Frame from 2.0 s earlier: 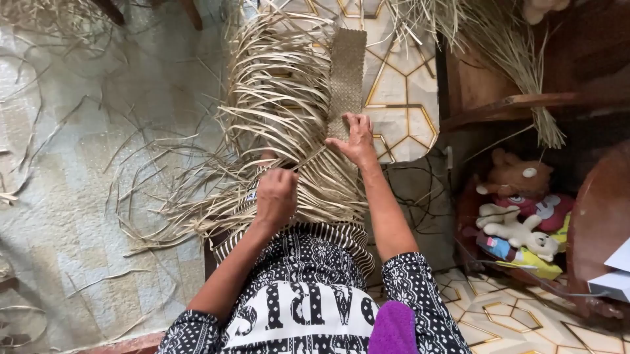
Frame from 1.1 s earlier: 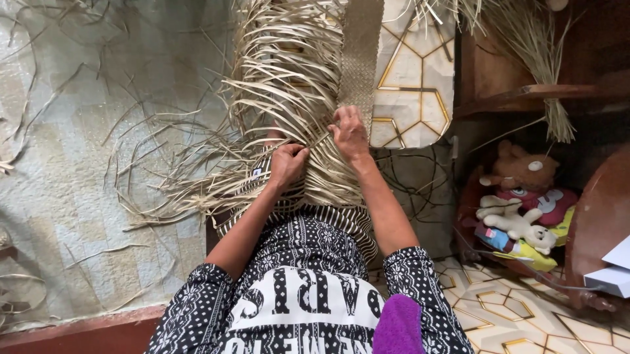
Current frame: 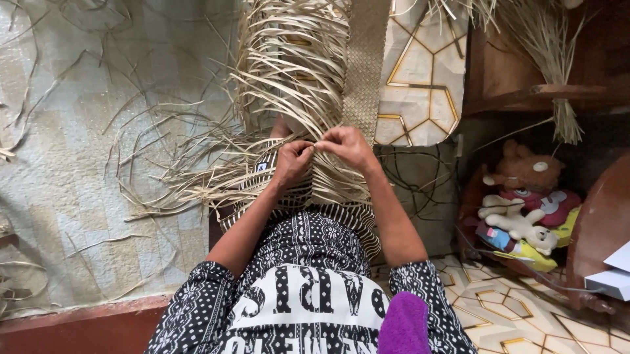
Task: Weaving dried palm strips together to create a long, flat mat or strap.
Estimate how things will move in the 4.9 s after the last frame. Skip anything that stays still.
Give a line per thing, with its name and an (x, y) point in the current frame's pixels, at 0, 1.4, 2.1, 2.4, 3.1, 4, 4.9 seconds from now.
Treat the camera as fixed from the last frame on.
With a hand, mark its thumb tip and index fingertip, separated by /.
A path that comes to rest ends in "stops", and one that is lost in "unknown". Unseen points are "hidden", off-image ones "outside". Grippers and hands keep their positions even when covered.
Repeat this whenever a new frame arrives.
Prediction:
left hand: (314, 151)/(318, 148) (322, 150)/(325, 147) (319, 149)/(323, 151) (321, 143)/(324, 146) (323, 147)/(326, 152) (329, 144)/(329, 145) (332, 149)/(331, 152)
right hand: (317, 150)/(321, 148) (324, 142)/(323, 146) (323, 159)/(328, 153) (325, 151)/(339, 154) (330, 154)/(333, 154) (323, 159)/(336, 158) (320, 142)/(325, 147)

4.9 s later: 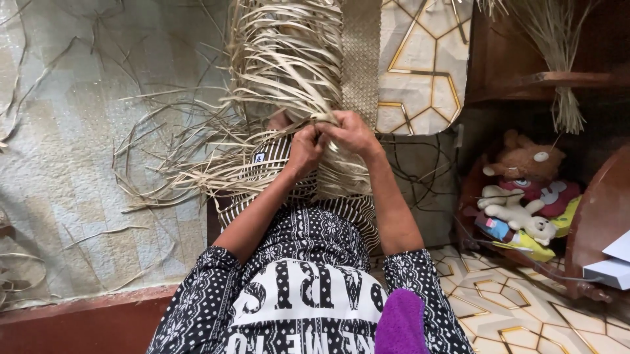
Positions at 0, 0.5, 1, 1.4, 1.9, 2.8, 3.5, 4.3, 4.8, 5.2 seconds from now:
left hand: (329, 137)/(328, 141) (327, 129)/(327, 141) (333, 132)/(335, 137) (331, 129)/(333, 134) (332, 132)/(334, 133) (330, 129)/(329, 135) (335, 127)/(340, 130) (332, 128)/(331, 140) (338, 125)/(340, 131) (341, 121)/(341, 130)
right hand: (317, 129)/(322, 135) (330, 146)/(335, 139) (330, 135)/(349, 155) (336, 133)/(343, 140) (333, 131)/(333, 139) (332, 139)/(337, 132) (342, 132)/(341, 136) (328, 119)/(329, 113) (343, 130)/(344, 125) (351, 132)/(348, 130)

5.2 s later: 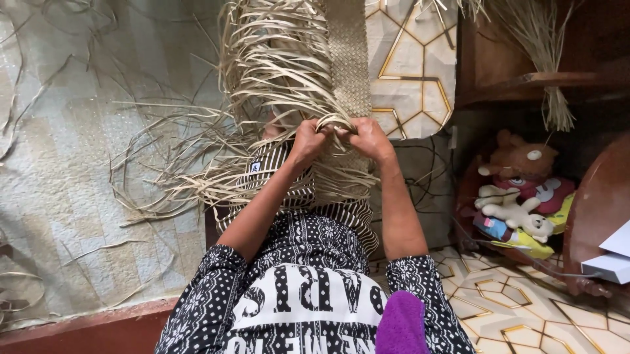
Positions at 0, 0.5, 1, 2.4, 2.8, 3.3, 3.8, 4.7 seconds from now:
partly woven palm mat with loose strips: (320, 87) (320, 87) (322, 87) (319, 87) (319, 88) (315, 88) (318, 89) (320, 103)
left hand: (335, 128)/(335, 136) (336, 128)/(334, 140) (337, 128)/(330, 138) (323, 130)/(326, 130) (326, 127)/(327, 126) (326, 126)/(320, 131) (320, 127)/(327, 119) (299, 131)/(304, 127)
right hand: (346, 138)/(342, 137) (338, 116)/(333, 109) (335, 138)/(342, 136) (333, 124)/(332, 116) (333, 139)/(338, 123) (314, 121)/(322, 110) (478, 164)/(478, 165) (284, 169)/(290, 155)

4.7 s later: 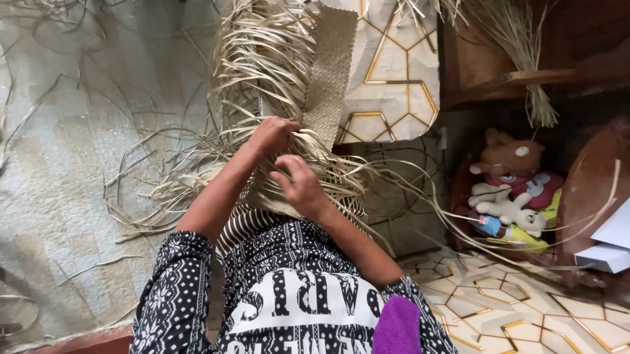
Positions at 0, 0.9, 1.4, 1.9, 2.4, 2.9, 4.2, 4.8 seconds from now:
partly woven palm mat with loose strips: (307, 108) (293, 91) (294, 95) (286, 93) (285, 101) (275, 100) (298, 98) (300, 99)
right hand: (274, 173)/(279, 159) (283, 189)/(298, 156) (339, 204)/(338, 200) (331, 190)/(330, 190) (412, 236)/(419, 221) (294, 201)/(294, 177) (333, 194)/(325, 168) (331, 188)/(323, 172)

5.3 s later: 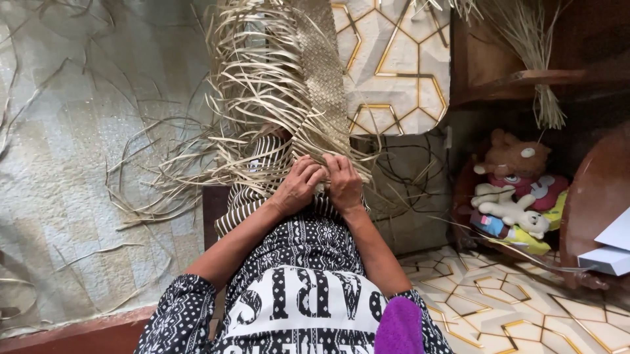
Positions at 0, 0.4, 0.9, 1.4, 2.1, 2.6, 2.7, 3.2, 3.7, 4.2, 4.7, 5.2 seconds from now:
partly woven palm mat with loose strips: (303, 93) (305, 92) (303, 93) (286, 97) (300, 98) (313, 116) (316, 115) (323, 119) (319, 102) (305, 106) (302, 106) (306, 102)
left hand: (315, 176)/(326, 170) (313, 175)/(324, 167) (309, 171)/(318, 163) (340, 215)/(345, 205) (108, 172)/(58, 187) (22, 164)/outside (131, 110)/(110, 110) (333, 53)/(333, 60) outside (285, 161)/(283, 161) (295, 150)/(286, 160) (306, 141)/(296, 140)
right hand: (324, 170)/(325, 159) (323, 166)/(324, 159) (348, 233)/(351, 224) (369, 153)/(364, 169) (336, 110)/(340, 115) (358, 143)/(356, 144) (359, 144)/(356, 146) (360, 148)/(359, 153) (367, 128)/(364, 133) (358, 130)/(367, 109) (308, 157)/(307, 153) (317, 129)/(311, 123)

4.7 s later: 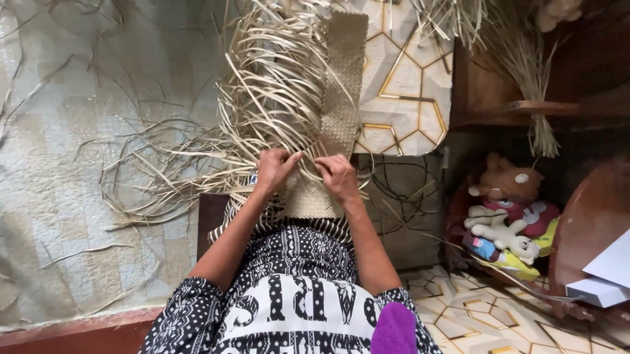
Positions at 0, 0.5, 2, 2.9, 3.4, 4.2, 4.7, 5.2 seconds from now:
partly woven palm mat with loose strips: (313, 115) (318, 112) (325, 110) (328, 107) (328, 106) (318, 110) stops
left hand: (303, 157)/(293, 167) (314, 149)/(305, 148) (334, 157)/(330, 135) (339, 153)/(335, 129) (343, 150)/(334, 127) (328, 190)/(320, 155) (285, 150)/(282, 151) (302, 159)/(301, 159)
right hand: (315, 166)/(315, 162) (327, 139)/(321, 133) (334, 134)/(336, 131) (338, 124)/(340, 124) (460, 55)/(464, 66) (326, 129)/(331, 126) (319, 134)/(331, 130) (328, 129)/(340, 127)

